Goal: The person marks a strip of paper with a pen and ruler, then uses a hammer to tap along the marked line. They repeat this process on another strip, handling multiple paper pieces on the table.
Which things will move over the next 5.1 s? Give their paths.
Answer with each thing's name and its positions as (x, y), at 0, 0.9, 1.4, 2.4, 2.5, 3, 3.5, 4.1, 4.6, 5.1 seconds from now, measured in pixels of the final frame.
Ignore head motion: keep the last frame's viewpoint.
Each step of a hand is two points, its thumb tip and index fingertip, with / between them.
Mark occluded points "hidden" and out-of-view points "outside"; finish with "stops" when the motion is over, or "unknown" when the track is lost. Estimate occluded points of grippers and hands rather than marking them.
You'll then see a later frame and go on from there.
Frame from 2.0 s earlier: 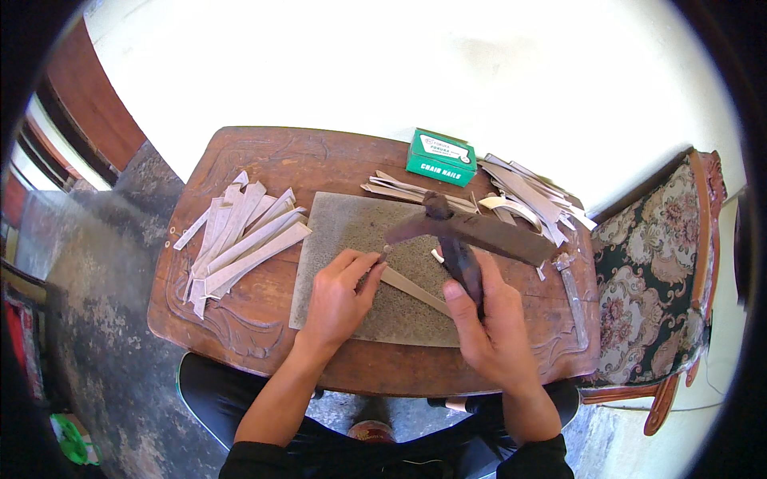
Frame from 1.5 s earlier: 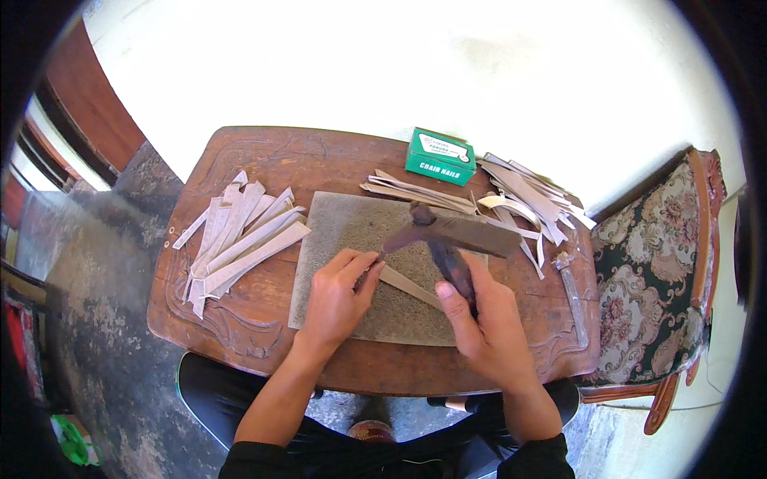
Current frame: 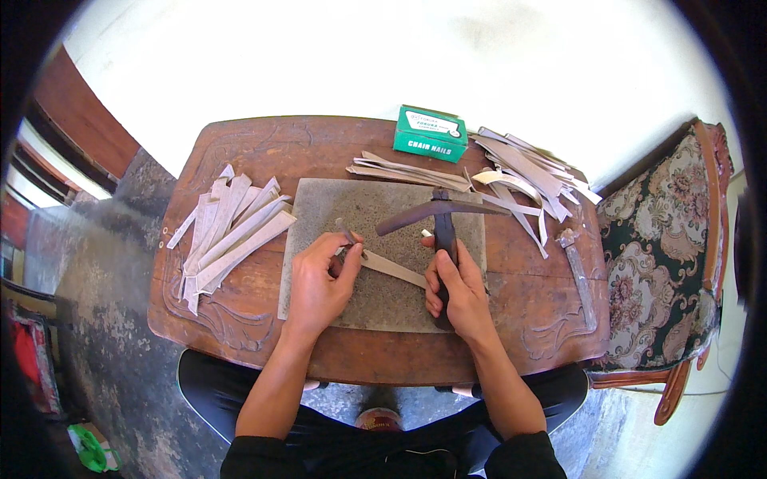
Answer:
dark metal hammer: (445, 230) (457, 229) (429, 240) (422, 253) (436, 233) (448, 226) (448, 226) (477, 220) (467, 230) (428, 237)
small metal punch: (348, 236) (370, 253) (368, 257) (365, 255) (366, 254) (357, 238) (357, 240) (373, 247) (380, 248) (378, 254)
tapered brown paper strip: (391, 268) (402, 274) (400, 272) (398, 271) (397, 270) (393, 268) (395, 268) (402, 272) stops
left hand: (356, 250)/(354, 244) (371, 260)/(369, 250) (372, 260)/(368, 250) (372, 261)/(368, 248) (369, 260)/(366, 249) (364, 254)/(364, 247) (366, 256)/(367, 248) (370, 260)/(372, 252) stops
right hand: (440, 250)/(423, 243) (450, 280)/(452, 247) (432, 289)/(440, 261) (423, 291)/(430, 260) (430, 278)/(431, 253) (444, 249)/(428, 242) (444, 247)/(428, 241) (468, 254)/(452, 237) (454, 282)/(459, 248) (433, 285)/(443, 262)

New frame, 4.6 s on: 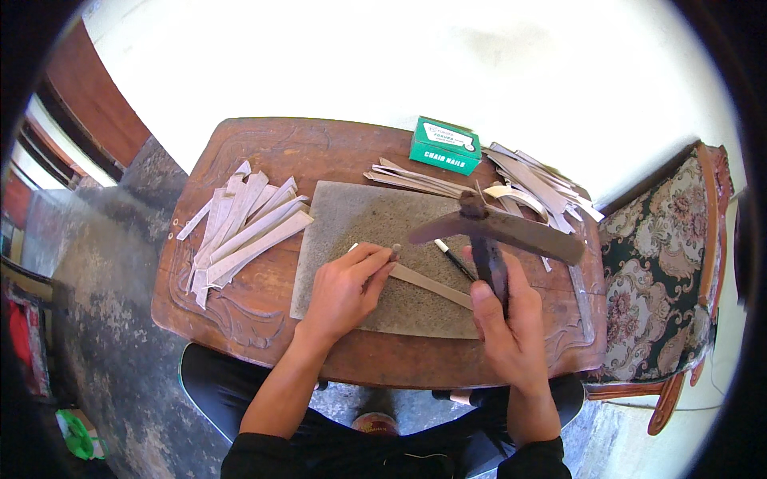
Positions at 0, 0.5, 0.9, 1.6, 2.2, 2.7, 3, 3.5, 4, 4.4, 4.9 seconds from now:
dark metal hammer: (482, 239) (446, 245) (447, 248) (472, 232) (458, 239) (457, 238) (457, 238) (490, 242) (471, 245) (461, 249) (468, 251)
small metal punch: (393, 254) (391, 259) (390, 257) (387, 255) (378, 245) (384, 244) (394, 248) (398, 255) stops
right hand: (468, 288)/(473, 256) (449, 289)/(458, 268) (450, 291)/(461, 285) (462, 269)/(453, 254) (455, 260)/(437, 257) (455, 260)/(437, 256) (454, 261)/(436, 256) (477, 276)/(469, 257) (470, 289)/(475, 259) (462, 293)/(467, 265) (463, 296)/(477, 287)

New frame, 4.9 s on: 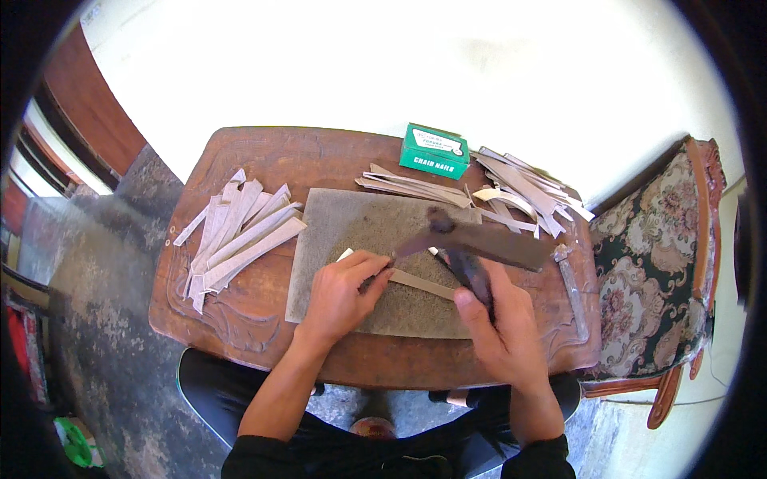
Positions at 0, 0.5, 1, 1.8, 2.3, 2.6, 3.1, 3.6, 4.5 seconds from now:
dark metal hammer: (457, 251) (450, 256) (456, 238) (451, 231) (450, 232) (449, 231) (484, 248) (475, 247) (453, 253)
small metal punch: (389, 263) (387, 265) (380, 249) (380, 252) (382, 253) (387, 255) (397, 263) stops
right hand: (453, 295)/(467, 287) (449, 292)/(456, 267) (455, 261)/(441, 253) (452, 250)/(431, 248) (451, 250)/(430, 247) (450, 250)/(431, 246) (476, 286)/(466, 262) (468, 291)/(475, 257) (459, 294)/(469, 272)

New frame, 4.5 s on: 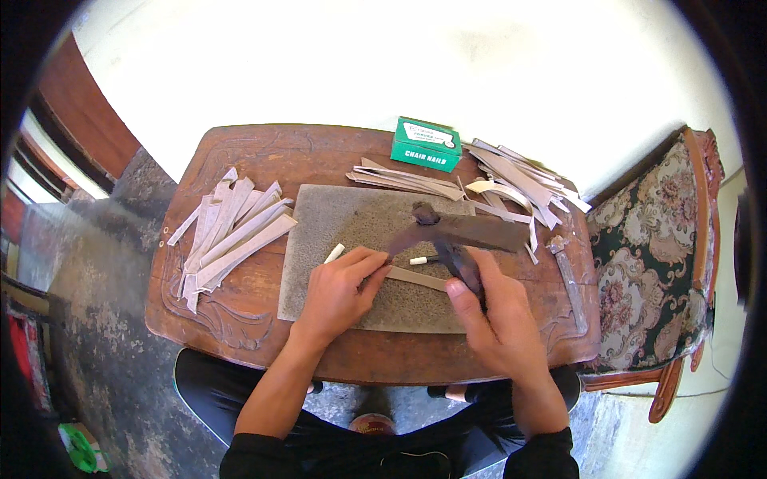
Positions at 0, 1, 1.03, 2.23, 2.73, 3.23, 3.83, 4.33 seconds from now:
dark metal hammer: (443, 244) (460, 227) (455, 229) (451, 222) (475, 228) (461, 249) (469, 250) (450, 258)
right hand: (450, 286)/(460, 264) (452, 243)/(436, 245) (450, 243)/(435, 245) (445, 238)/(429, 241) (462, 254)/(449, 246) (457, 289)/(466, 264) (458, 293)/(467, 276) (449, 292)/(459, 282)

